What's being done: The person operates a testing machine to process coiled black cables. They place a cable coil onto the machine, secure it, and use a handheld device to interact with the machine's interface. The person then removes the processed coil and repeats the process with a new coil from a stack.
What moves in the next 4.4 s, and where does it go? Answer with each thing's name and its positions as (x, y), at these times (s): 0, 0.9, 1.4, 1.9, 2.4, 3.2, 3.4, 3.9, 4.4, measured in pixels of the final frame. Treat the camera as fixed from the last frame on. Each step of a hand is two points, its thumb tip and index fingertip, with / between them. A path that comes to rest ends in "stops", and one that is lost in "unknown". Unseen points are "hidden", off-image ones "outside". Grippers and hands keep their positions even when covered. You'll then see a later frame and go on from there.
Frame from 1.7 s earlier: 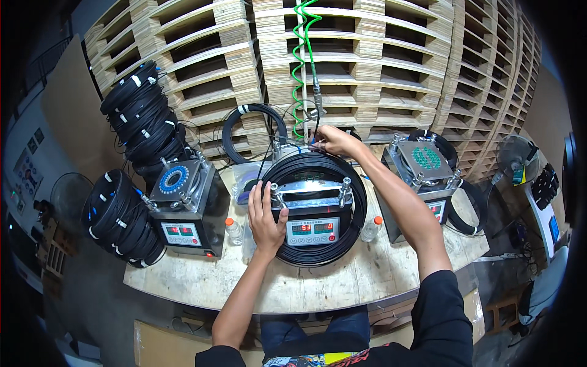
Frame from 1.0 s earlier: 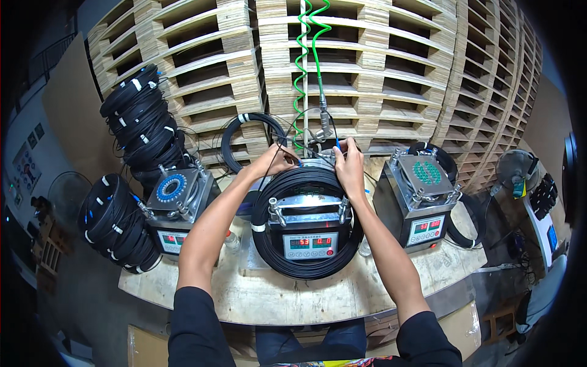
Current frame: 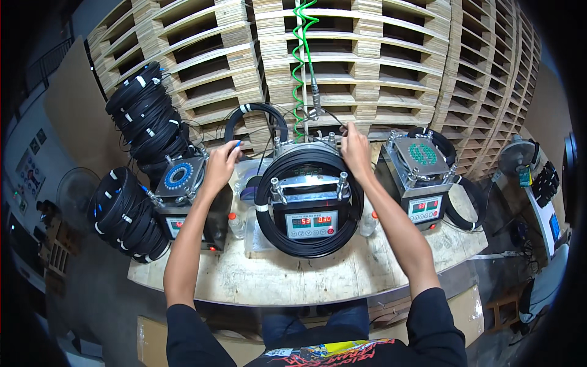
black cable coil with blue connectors: (309, 203) (309, 202) (311, 200) (309, 194) (319, 304) (315, 293) stops
square metal fixture plate with green sockets: (308, 171) (308, 171) (308, 171) (308, 171) (308, 171) (308, 171) (308, 171) (306, 154) (278, 134)
left hand: (240, 148)/(243, 141) (256, 211)/(254, 191) (266, 208)/(255, 185) (258, 205)/(244, 180) (269, 305)/(261, 286) (258, 254)/(250, 253) (268, 187)/(265, 183) (291, 167)/(286, 157) (273, 159)/(264, 167)
right hand: (347, 137)/(348, 132) (364, 195)/(362, 176) (357, 183)/(363, 166) (361, 171)/(366, 152) (364, 277)/(367, 264) (357, 241)/(362, 233) (355, 165)/(353, 168) (332, 136)/(334, 144) (291, 110)/(290, 113)

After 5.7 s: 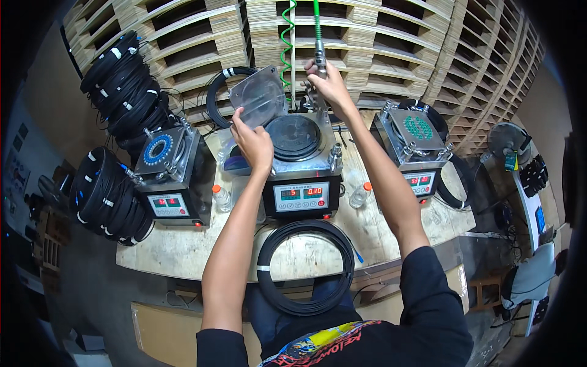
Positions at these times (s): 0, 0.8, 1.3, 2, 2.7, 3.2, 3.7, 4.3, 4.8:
metal air gun on green hose: (318, 83) (330, 117) (320, 122) (320, 119) (293, 102) (316, 103) (336, 107) (349, 112) (324, 110)
round black polishing pad: (293, 135) (293, 135) (293, 135) (293, 135) (293, 135) (293, 135) (299, 134) (295, 132) (259, 107)
left hand: (255, 129)/(241, 109) (253, 129)/(240, 116) (252, 131)/(239, 116) (250, 131)/(237, 116) (254, 131)/(244, 112) (259, 133)/(249, 115) (283, 147)/(289, 133) (283, 149)/(301, 142) (267, 136)/(266, 118)
right hand: (310, 76)/(308, 68) (322, 110)/(320, 101) (311, 120)/(309, 110) (314, 113)/(314, 108) (292, 90)/(292, 88) (314, 91)/(315, 90) (332, 105)/(328, 98) (341, 114)/(337, 106) (315, 113)/(312, 106)

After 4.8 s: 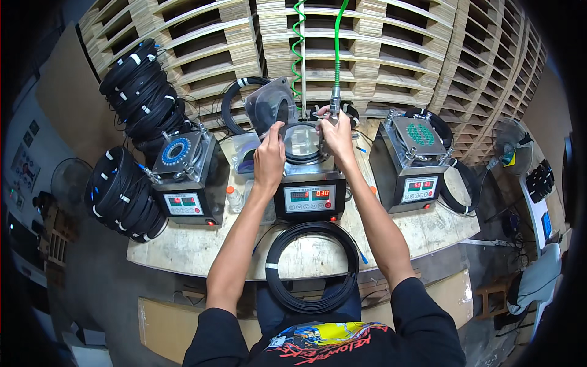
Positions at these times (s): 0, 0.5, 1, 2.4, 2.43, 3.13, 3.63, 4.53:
metal air gun on green hose: (331, 117) (318, 123) (316, 103) (351, 115) (352, 113) (327, 88) (318, 81) (318, 81)
round black polishing pad: (272, 114) (269, 120) (273, 120) (307, 141) stops
small clear bottle with orange cap: (371, 194) (371, 194) (371, 194) (371, 194) (371, 194) (371, 194) (371, 194) (348, 133)
left hand: (280, 140)/(279, 124) (278, 143)/(274, 121) (277, 143)/(272, 120) (300, 149)/(303, 133) (299, 146)/(301, 131) (286, 140)/(293, 124) (276, 135)/(283, 119) (273, 139)/(267, 120)
right hand: (324, 121)/(321, 114) (316, 117)/(314, 114) (318, 96)/(319, 92) (346, 108)/(347, 97) (347, 106)/(348, 95) (320, 87)/(327, 81) (375, 159)/(374, 137) (355, 145)/(354, 125)

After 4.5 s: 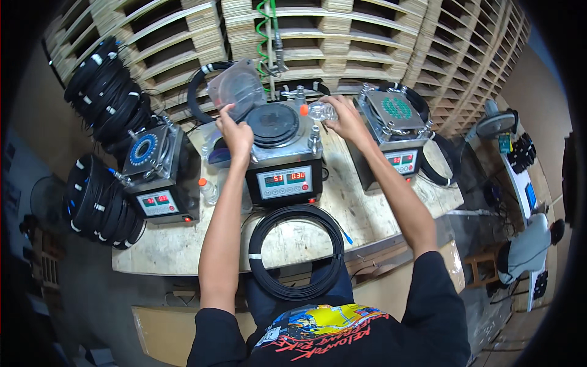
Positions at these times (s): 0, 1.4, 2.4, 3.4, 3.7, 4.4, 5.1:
square metal fixture plate with green sockets: (237, 89) (235, 91) (237, 89) (240, 90) (265, 92) (274, 108) (276, 119)
small clear bottle with orange cap: (318, 111) (282, 101) (334, 124) (344, 176) stops
left hand: (240, 124)/(232, 105) (241, 126)/(229, 106) (242, 123)/(227, 105) (233, 118)/(231, 115) (231, 115)/(240, 92) (249, 117)/(240, 102) (251, 127)/(244, 116)
right hand: (326, 122)/(325, 102) (286, 110)/(282, 106) (327, 130)/(337, 117) (326, 107)/(321, 105) (287, 80)/(286, 83) (301, 100)/(296, 93) (302, 111)/(302, 107)

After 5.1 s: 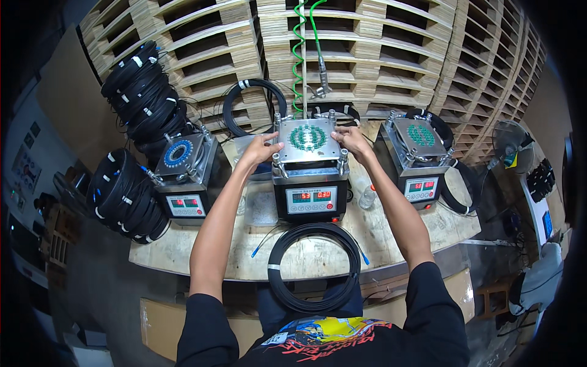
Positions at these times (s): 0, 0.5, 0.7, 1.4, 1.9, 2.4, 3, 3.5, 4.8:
black cable coil with blue connectors: (314, 268) (314, 268) (314, 268) (314, 268) (314, 268) (314, 268) (314, 269) (285, 273) (160, 183)
left hand: (284, 145)/(278, 134) (288, 171)/(266, 138) (295, 165)/(281, 124) (292, 121)/(292, 105) (257, 199)/(258, 195) (267, 237)/(269, 231) (286, 251)/(268, 240) (254, 258)/(239, 250) (151, 169)/(153, 171)
right hand: (332, 134)/(333, 130) (336, 169)/(343, 142) (324, 159)/(333, 130) (320, 118)/(320, 112) (358, 186)/(352, 184) (347, 227)/(345, 224) (343, 243)/(352, 231) (314, 242)/(319, 225) (203, 153)/(214, 153)

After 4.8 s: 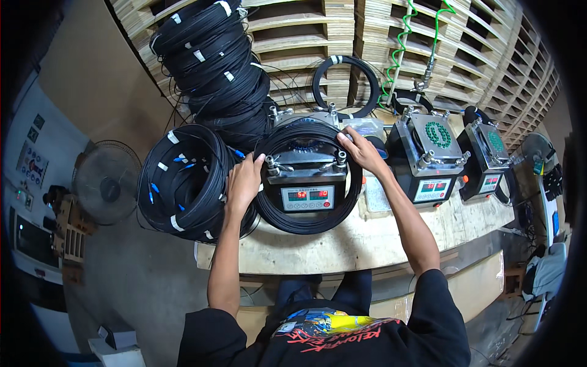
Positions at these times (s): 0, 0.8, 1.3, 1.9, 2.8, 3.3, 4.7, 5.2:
black cable coil with blue connectors: (307, 177) (306, 198) (300, 186) (301, 186) (302, 179) (306, 174) (303, 162) (303, 163)
left hand: (261, 155)/(253, 156) (258, 129)/(261, 122) (288, 71)/(301, 76) (288, 65)/(303, 66) (295, 71)/(309, 77) (283, 82)/(286, 87) (296, 118)/(294, 114) (295, 117)/(293, 113)
right hand: (340, 137)/(343, 137) (361, 113)/(355, 110) (323, 65)/(315, 68) (336, 66)/(335, 59) (296, 105)/(295, 105) (314, 114)/(313, 109) (317, 123)/(318, 118) (317, 125)/(318, 120)

